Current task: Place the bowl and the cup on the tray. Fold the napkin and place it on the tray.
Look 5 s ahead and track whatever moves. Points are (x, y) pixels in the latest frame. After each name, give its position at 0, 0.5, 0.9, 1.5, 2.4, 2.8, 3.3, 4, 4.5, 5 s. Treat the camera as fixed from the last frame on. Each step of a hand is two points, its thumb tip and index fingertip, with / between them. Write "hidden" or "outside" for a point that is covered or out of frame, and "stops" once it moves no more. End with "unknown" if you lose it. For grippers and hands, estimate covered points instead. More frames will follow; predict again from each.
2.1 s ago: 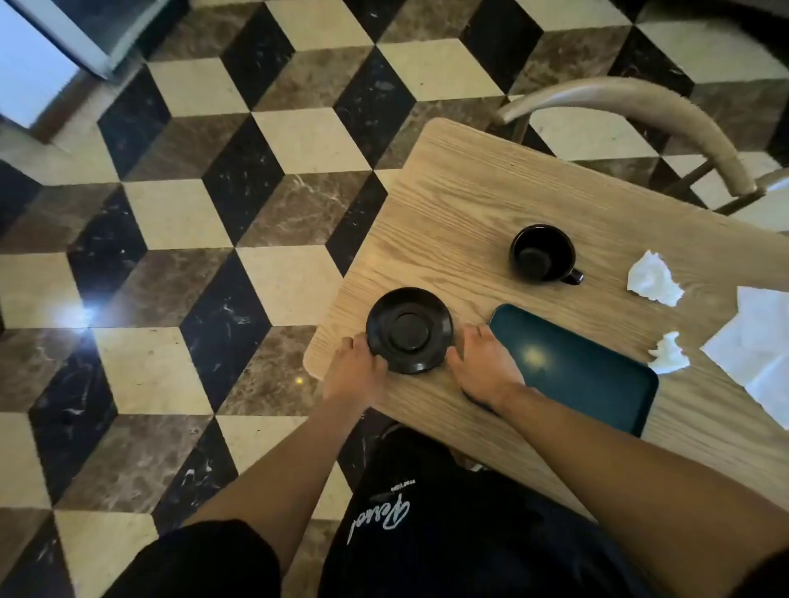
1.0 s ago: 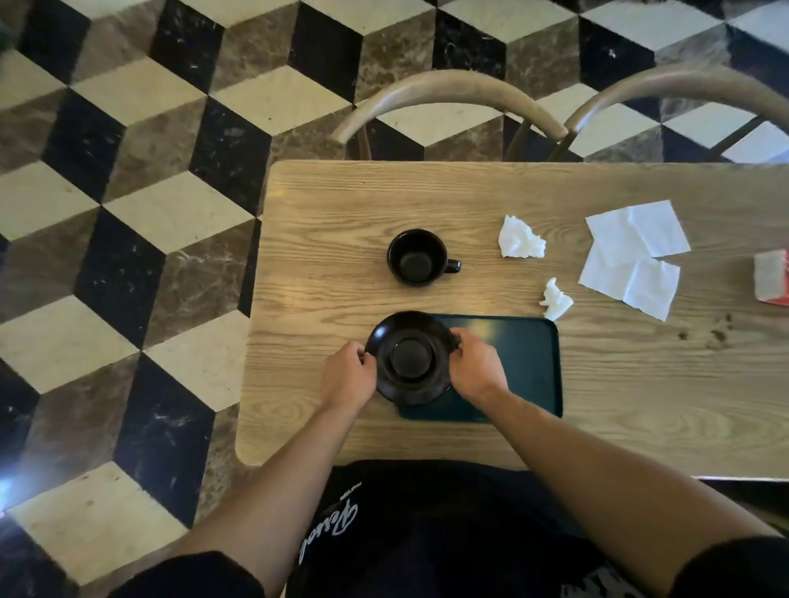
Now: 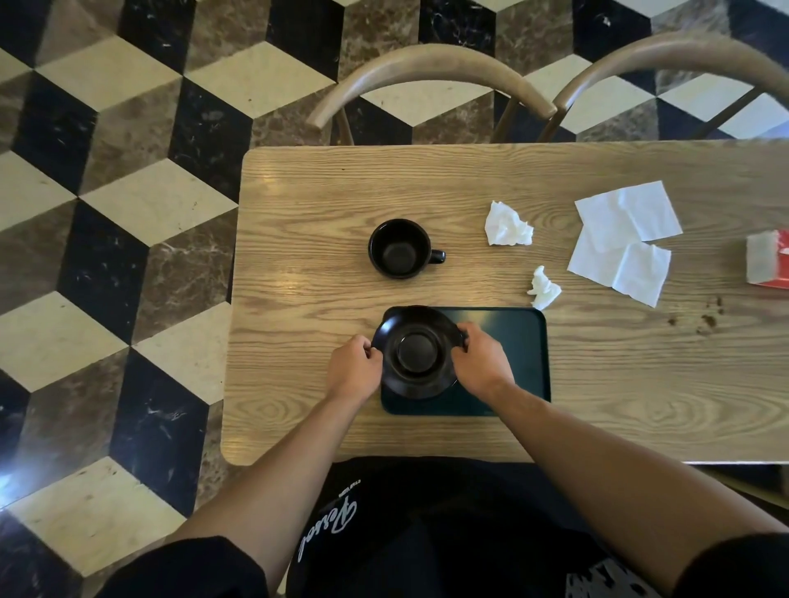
black cup: (399, 248) (399, 248) (399, 248) (399, 252) (421, 346) (422, 352) (423, 357) stops
left hand: (373, 350)/(373, 357) (378, 352)/(376, 362) (362, 260)/(367, 269) (366, 228)/(380, 237) (383, 339)/(394, 325) (386, 355)/(399, 334) (387, 363)/(399, 337) (416, 333)/(410, 310) (546, 324)/(538, 301) (623, 277)/(610, 281)
right hand: (460, 349)/(455, 328) (457, 347)/(459, 333) (453, 263)/(452, 258) (431, 264)/(411, 249) (457, 351)/(441, 328) (461, 358)/(445, 335) (460, 363)/(447, 340) (492, 363)/(500, 345) (600, 343)/(605, 326) (661, 275)/(653, 265)

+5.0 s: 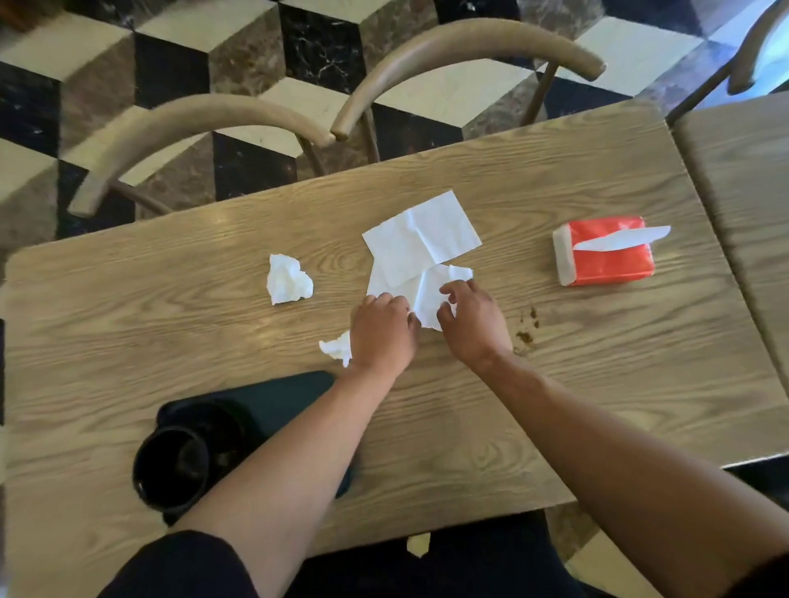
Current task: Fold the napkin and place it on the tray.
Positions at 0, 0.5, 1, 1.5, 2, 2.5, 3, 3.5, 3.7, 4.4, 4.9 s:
flat white napkin: (422, 235) (430, 228) (430, 230) (395, 271) (338, 419) (314, 464) (308, 465) (306, 460) (307, 460) (302, 467) (302, 467)
left hand: (410, 312)/(403, 317) (407, 237)/(422, 226) (409, 235)/(415, 234) (368, 266)/(369, 261) (298, 419)/(297, 407) (274, 454)/(274, 437) (284, 486)/(285, 467) (293, 496)/(302, 465) (293, 497)/(302, 463) (331, 415)/(335, 412) (406, 279)/(425, 273)
right hand: (450, 302)/(447, 288) (435, 253)/(446, 250) (436, 252)/(439, 254) (387, 293)/(395, 255) (351, 411)/(344, 416) (334, 457)/(345, 476) (330, 455)/(346, 456) (338, 471)/(326, 436) (339, 471)/(326, 437) (385, 394)/(386, 383) (414, 306)/(424, 317)

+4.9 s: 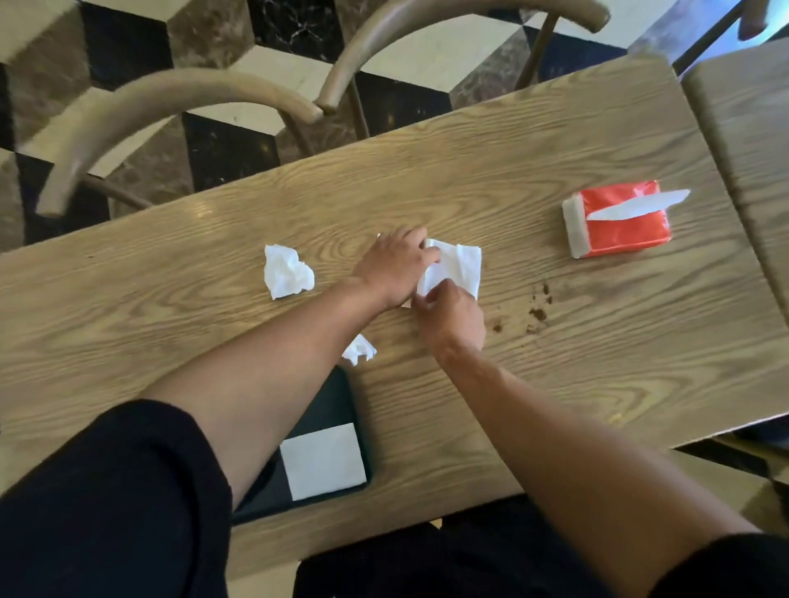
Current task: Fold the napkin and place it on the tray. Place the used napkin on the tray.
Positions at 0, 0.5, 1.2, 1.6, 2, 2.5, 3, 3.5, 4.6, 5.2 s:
flat white napkin: (438, 269) (423, 279) (341, 435) (317, 476) (313, 477) (313, 474) (326, 461) (329, 457) (323, 463) (323, 463)
larger crumpled white napkin: (286, 273) (286, 273) (286, 273) (286, 273) (286, 273) (286, 273) (286, 273) (286, 273) (295, 266) (278, 343)
left hand: (412, 264)/(430, 256) (400, 270)/(400, 265) (315, 439)/(309, 432) (290, 472)/(283, 467) (284, 483)/(282, 482) (294, 492)/(286, 482) (322, 482)/(313, 446) (325, 485)/(315, 454) (305, 282)/(295, 257) (271, 349)/(278, 332)
right hand: (422, 292)/(433, 302) (432, 306)/(437, 300) (365, 424)/(360, 422) (351, 461)/(370, 479) (344, 463)/(361, 484) (351, 453)/(362, 456) (352, 473)/(336, 435) (353, 470)/(338, 434) (335, 346)/(342, 328) (348, 359)/(345, 338)

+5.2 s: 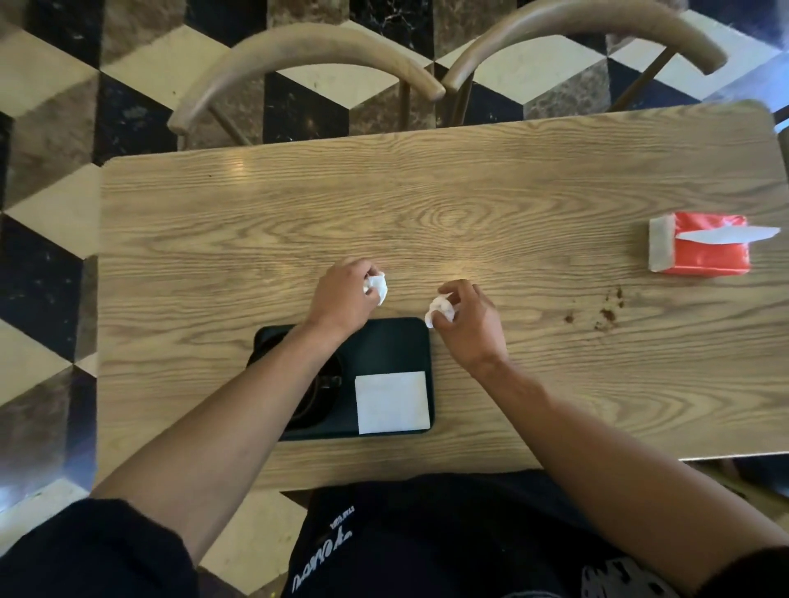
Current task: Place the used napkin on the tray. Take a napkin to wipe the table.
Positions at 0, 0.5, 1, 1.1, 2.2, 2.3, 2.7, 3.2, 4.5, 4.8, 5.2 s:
larger crumpled white napkin: (375, 287) (370, 346) (374, 347) (376, 346) (362, 348) stops
smaller crumpled white napkin: (440, 311) (405, 349) (406, 349) (406, 346) stops
red tissue pack: (699, 245) (699, 245) (699, 245) (699, 245) (699, 245) (699, 245) (699, 245) (699, 245) (725, 281) (696, 264) (716, 259)
white tissue: (727, 234) (727, 234) (727, 234) (727, 234) (727, 234) (727, 234) (727, 234) (710, 236) (765, 231) (709, 265) (731, 286)
left hand: (370, 291)/(377, 277) (363, 347)/(369, 331) (370, 345)/(364, 333) (375, 347)/(364, 332) (481, 454)/(470, 440) (494, 452)/(483, 439) (572, 411)/(554, 407) (566, 372)/(547, 340) (537, 387)/(533, 347) stops
right hand: (438, 314)/(439, 295) (408, 356)/(398, 331) (412, 350)/(407, 334) (409, 350)/(407, 330) (520, 453)/(524, 446) (532, 442)/(534, 437) (645, 412)/(638, 410) (736, 256)/(738, 221) outside (707, 277)/(721, 247) (712, 289)/(701, 252)

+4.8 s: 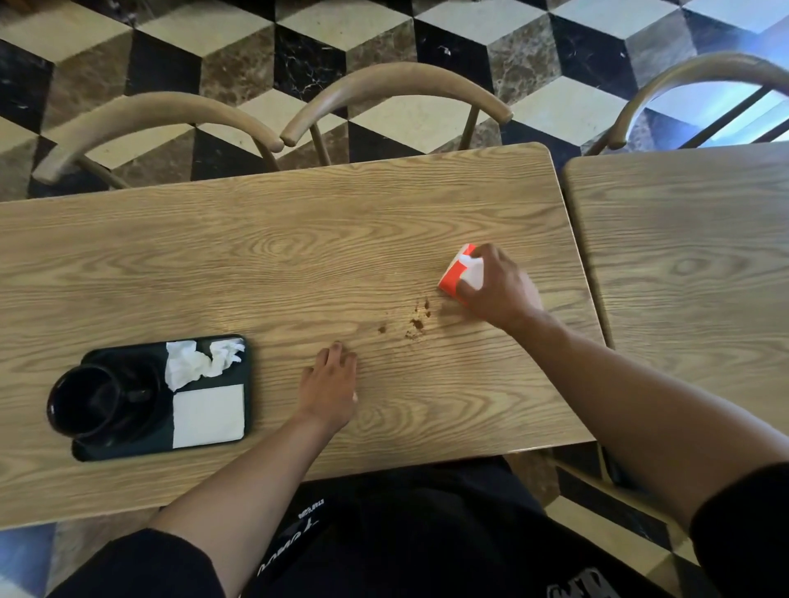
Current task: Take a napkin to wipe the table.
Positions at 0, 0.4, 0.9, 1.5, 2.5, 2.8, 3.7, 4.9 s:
white tissue: (473, 273) (512, 292) (459, 311) (463, 333) (436, 303) (400, 323) (369, 330) (385, 340)
left hand: (351, 390)/(351, 355) (356, 389)/(350, 355) (356, 391)/(350, 354) (355, 395)/(348, 358) (346, 391)/(318, 352) (344, 392)/(319, 354) (342, 393)/(319, 354) (334, 406)/(308, 371)
right hand: (461, 281)/(476, 257) (491, 294)/(482, 264) (456, 327)/(461, 296) (490, 353)/(475, 327) (439, 304)/(435, 298) (406, 330)/(398, 326) (381, 337)/(370, 339) (399, 338)/(387, 340)

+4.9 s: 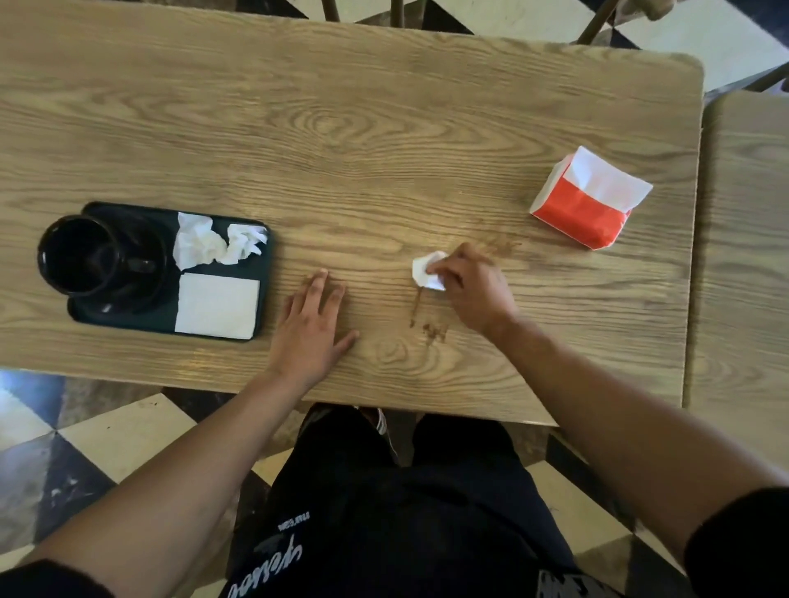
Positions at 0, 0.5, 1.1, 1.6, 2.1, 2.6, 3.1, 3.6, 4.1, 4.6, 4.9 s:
white tissue: (429, 270) (425, 281) (519, 228) (478, 253) (460, 218) (421, 236) (504, 233) (494, 288) (445, 300) (408, 298) (429, 331)
left hand: (356, 329)/(334, 283) (353, 333)/(336, 284) (354, 333)/(336, 281) (353, 334)/(337, 283) (353, 332)/(338, 284) (354, 332)/(339, 283) (357, 332)/(334, 284) (358, 332)/(334, 284) (321, 334)/(323, 295) (312, 343)/(318, 303) (312, 343)/(319, 302)
right hand: (448, 271)/(432, 270) (446, 285)/(429, 285) (526, 241)/(520, 235) (492, 258)/(484, 251) (477, 221)/(461, 217) (432, 259)/(418, 259) (512, 248)/(505, 237) (494, 308)/(489, 301) (459, 310)/(446, 302) (412, 312)/(399, 309) (448, 331)/(432, 329)

